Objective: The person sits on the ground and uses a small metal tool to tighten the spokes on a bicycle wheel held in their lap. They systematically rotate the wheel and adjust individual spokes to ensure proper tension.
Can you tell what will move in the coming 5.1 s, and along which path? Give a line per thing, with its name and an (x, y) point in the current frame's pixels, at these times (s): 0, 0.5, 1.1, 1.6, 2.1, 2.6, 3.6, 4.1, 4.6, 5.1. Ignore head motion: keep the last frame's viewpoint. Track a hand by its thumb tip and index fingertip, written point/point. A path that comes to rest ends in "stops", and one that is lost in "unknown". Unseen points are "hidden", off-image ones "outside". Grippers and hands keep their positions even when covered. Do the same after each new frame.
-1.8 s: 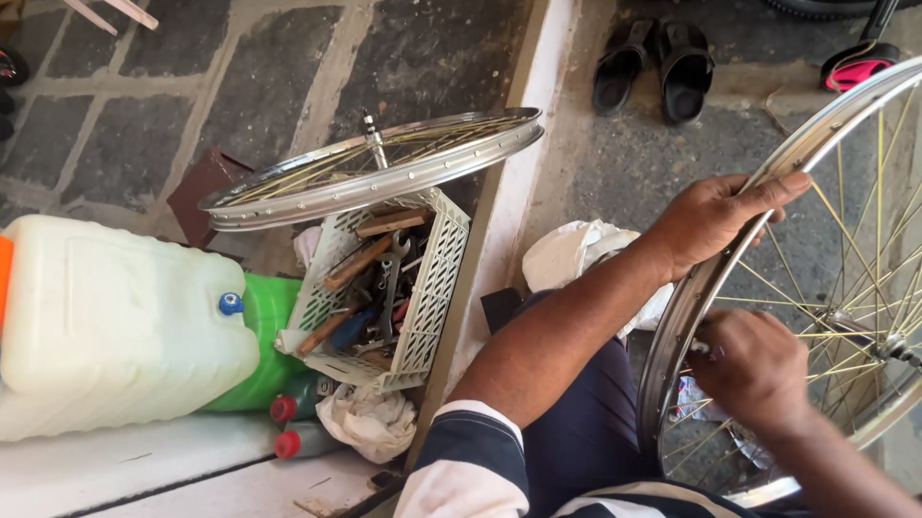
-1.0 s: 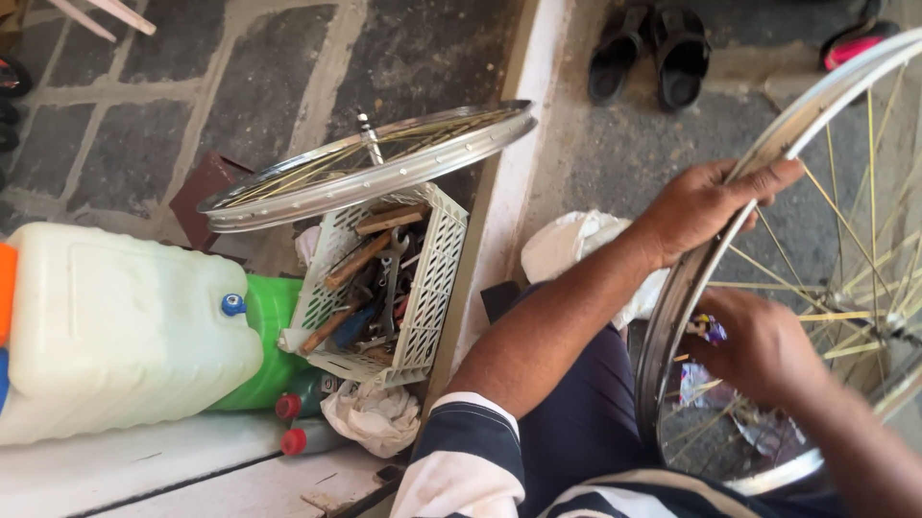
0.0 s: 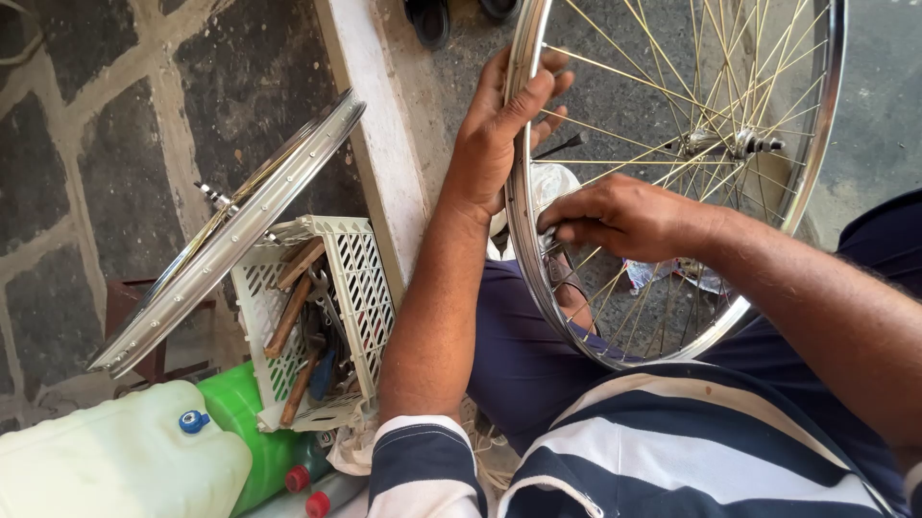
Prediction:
silver bicycle wheel with gold spokes: (702, 144) (701, 168) (689, 148) (677, 152) (676, 151) (674, 147) (682, 154) (684, 147) (683, 149) (679, 160)
small round metal spoke wrench: (550, 239) (555, 271) (542, 249) (542, 255) (539, 254) (543, 255) stops
left hand: (538, 84)/(536, 41) (514, 51)/(522, 12) (499, 57)/(535, 46) (497, 56)/(530, 46) (495, 59)/(528, 48) (495, 60)/(524, 46) (503, 65)/(531, 53) (503, 66)/(530, 55) (503, 68)/(531, 58) (516, 69)/(540, 76)
right hand: (560, 239)/(540, 227) (567, 290)/(554, 265) (549, 260)/(545, 241) (546, 277)/(535, 241) (550, 260)/(542, 250) (546, 278)/(533, 242) (544, 276)/(540, 245) (549, 275)/(550, 243) (546, 279)/(544, 251) (556, 274)/(546, 260)

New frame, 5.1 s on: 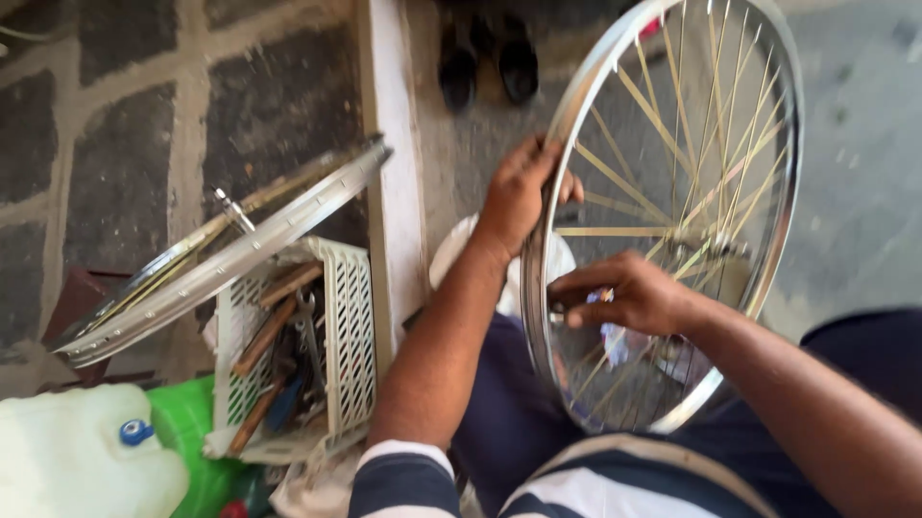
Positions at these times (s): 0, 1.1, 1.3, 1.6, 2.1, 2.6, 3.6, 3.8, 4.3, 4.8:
silver bicycle wheel with gold spokes: (684, 237) (683, 236) (682, 236) (684, 236) (657, 238) (682, 234) (713, 232) (705, 235) (681, 235) (679, 235)
small round metal spoke wrench: (558, 307) (563, 308) (553, 310) (562, 311) (574, 303) (567, 311) (575, 313) (565, 306) (575, 304) (584, 301)
left hand: (552, 141)/(571, 149) (548, 139)/(570, 131) (547, 141)/(568, 132) (554, 141)/(576, 139) (569, 134)/(587, 137) (561, 139)/(578, 130) (561, 146)/(583, 138) (557, 150)/(576, 144) (581, 129)/(598, 121) (583, 131)/(602, 129)
right hand: (565, 324)/(556, 310) (556, 320)/(561, 300) (553, 326)/(560, 313) (571, 327)/(565, 319) (568, 327)/(559, 306) (574, 333)/(580, 327) (591, 323)/(581, 304) (571, 311)/(565, 302) (580, 310)/(581, 299) (577, 330)/(576, 300)

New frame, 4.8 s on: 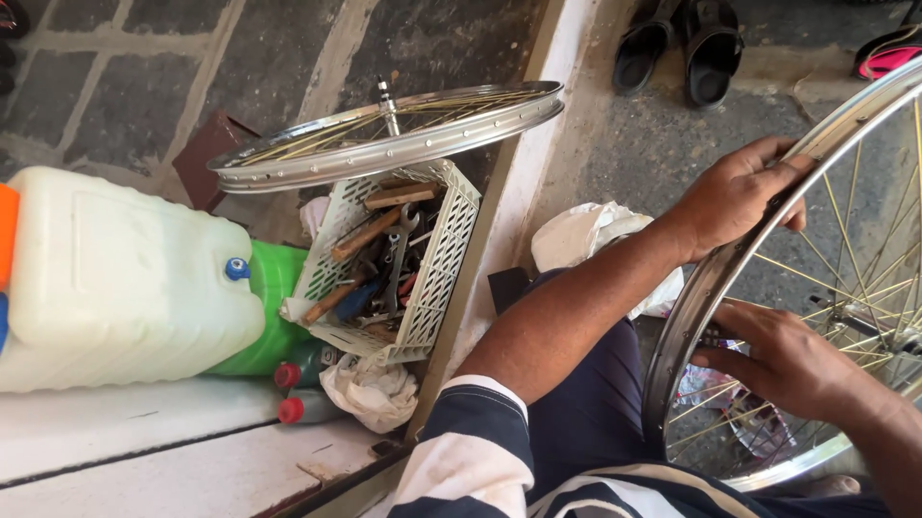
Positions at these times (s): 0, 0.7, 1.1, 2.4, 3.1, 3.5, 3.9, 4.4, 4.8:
silver bicycle wheel with gold spokes: (856, 314) (867, 309) (911, 327) (917, 335) (898, 322) (913, 324) (894, 322) (881, 323) (882, 323)
small round metal spoke wrench: (712, 337) (689, 340) (700, 349) (681, 384) (739, 369) (724, 326) (703, 332) (688, 327) (684, 332)
left hand: (799, 162)/(815, 169) (782, 162)/(791, 169) (787, 167)/(810, 164) (793, 154)/(804, 199) (784, 147)/(777, 194) (784, 151)/(771, 208) (786, 152)/(771, 210) (769, 162)/(761, 216) (797, 195)/(782, 203)
right hand: (691, 361)/(700, 332) (702, 358)/(691, 327) (686, 366)/(706, 331) (688, 416)/(682, 398) (736, 386)/(748, 358) (725, 339)/(731, 310) (708, 332)/(712, 310) (690, 329)/(685, 323) (672, 351)/(681, 325)

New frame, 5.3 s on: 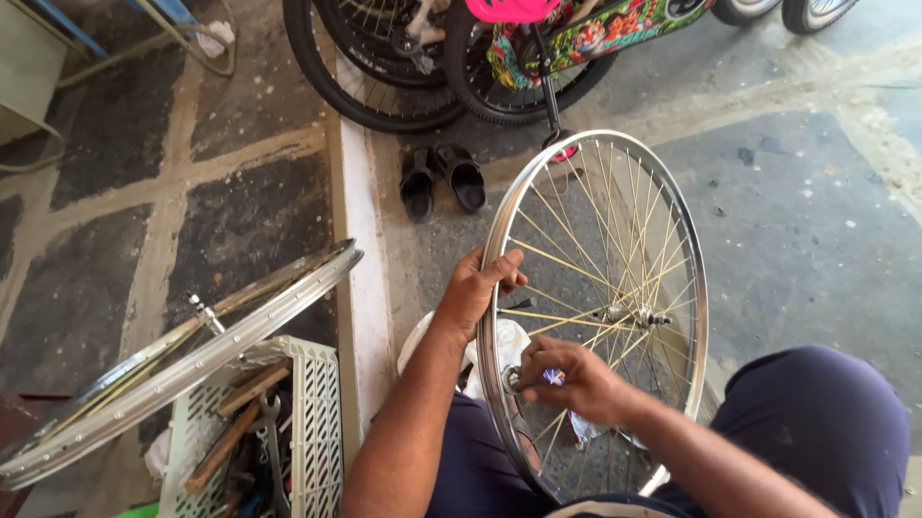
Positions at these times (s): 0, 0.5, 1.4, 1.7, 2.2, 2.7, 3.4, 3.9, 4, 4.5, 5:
silver bicycle wheel with gold spokes: (609, 315) (609, 312) (614, 298) (616, 297) (615, 299) (601, 314) (604, 315) (602, 321) (603, 321) (597, 313) (607, 322)
small round metal spoke wrench: (514, 378) (515, 378) (519, 376) (514, 371) (519, 377) (531, 379) (543, 383) hidden hidden hidden hidden
left hand: (515, 253)/(511, 264) (513, 253)/(509, 265) (521, 245)/(517, 256) (523, 244)/(519, 254) (518, 249)/(523, 247) (549, 247)/(553, 238) (563, 256)/(546, 230) (579, 240)/(564, 199) (581, 239)/(567, 196) (573, 239)/(546, 211) (542, 254)/(532, 240)
right hand: (519, 401)/(519, 380) (514, 390)/(516, 370) (522, 394)/(525, 375) (515, 377)/(520, 362) (523, 393)/(527, 374) (526, 386)/(526, 369) (537, 395)/(540, 371) (541, 416)/(541, 379) (540, 419)/(540, 382) (539, 418)/(537, 377) (531, 435)/(525, 391)

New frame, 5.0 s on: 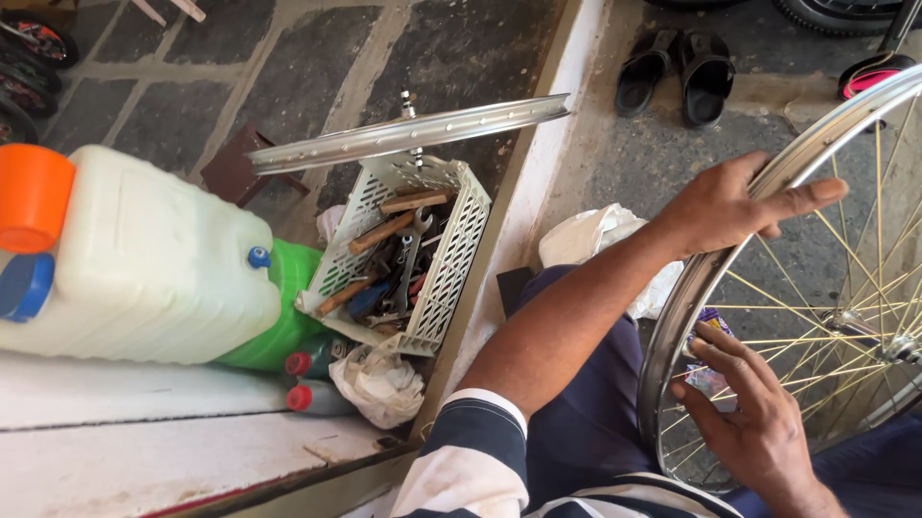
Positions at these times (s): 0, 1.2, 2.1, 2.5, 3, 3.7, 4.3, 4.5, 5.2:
silver bicycle wheel with gold spokes: (853, 328) (870, 315) (812, 320) (826, 314) (888, 304) (886, 303) (872, 304) (879, 300) (886, 302)
small round metal spoke wrench: hidden (650, 353) (680, 348) (669, 358) (672, 344) (657, 347) (659, 349) (666, 345) (665, 343)
left hand: (829, 207)/(795, 190) (798, 196)/(777, 186) (822, 195)/(802, 186) (835, 191)/(800, 186) (814, 177)/(776, 189) (807, 175)/(766, 190) (800, 180)/(772, 188) (806, 177)/(790, 172) (807, 172)/(775, 176)
right hand: (674, 389)/(696, 346) (643, 368)/(662, 349) (672, 367)/(678, 349) (665, 364)/(673, 346) (659, 352)/(676, 338) (661, 358)/(673, 351) (653, 370)/(666, 354) (652, 358)/(668, 348) (658, 360)/(666, 349)

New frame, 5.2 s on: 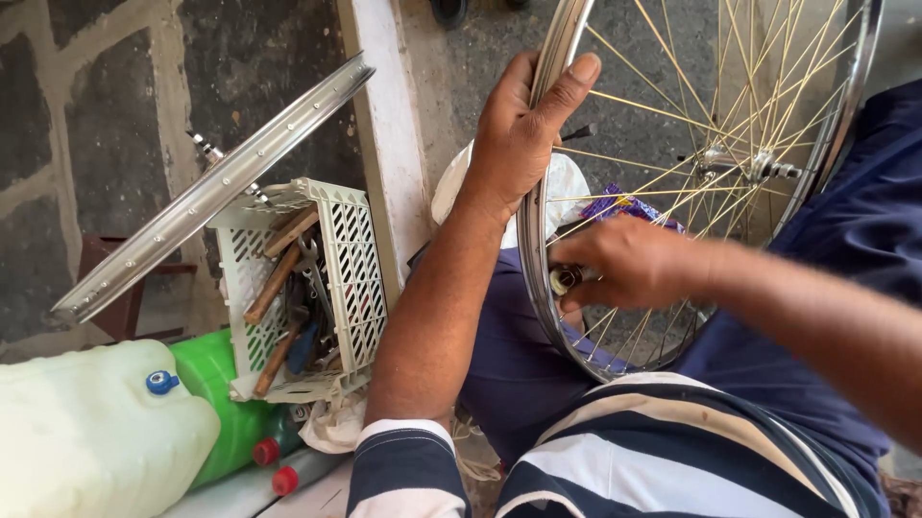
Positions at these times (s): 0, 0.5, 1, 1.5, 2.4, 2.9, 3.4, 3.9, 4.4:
silver bicycle wheel with gold spokes: (720, 163) (698, 175) (715, 166) (707, 176) (710, 166) (698, 167) (703, 177) (693, 178) (703, 176)
small round metal spoke wrench: (565, 278) (554, 283) (558, 283) (570, 310) (576, 334) (596, 292) (563, 269) (550, 284) (554, 280)
left hand: (592, 66)/(579, 72) (587, 83)/(579, 62) (592, 74)/(576, 23) (588, 38)/(605, 60) (569, 44)/(582, 98) (558, 39)/(578, 103) (548, 36)/(578, 82) stops
right hand: (564, 299)/(569, 283) (558, 295)/(558, 282) (568, 295)/(565, 274) (572, 327)/(574, 303) (580, 348)/(589, 331) (607, 311)/(605, 282) (568, 270)/(571, 254) (560, 298)/(556, 277) (566, 300)/(564, 285)

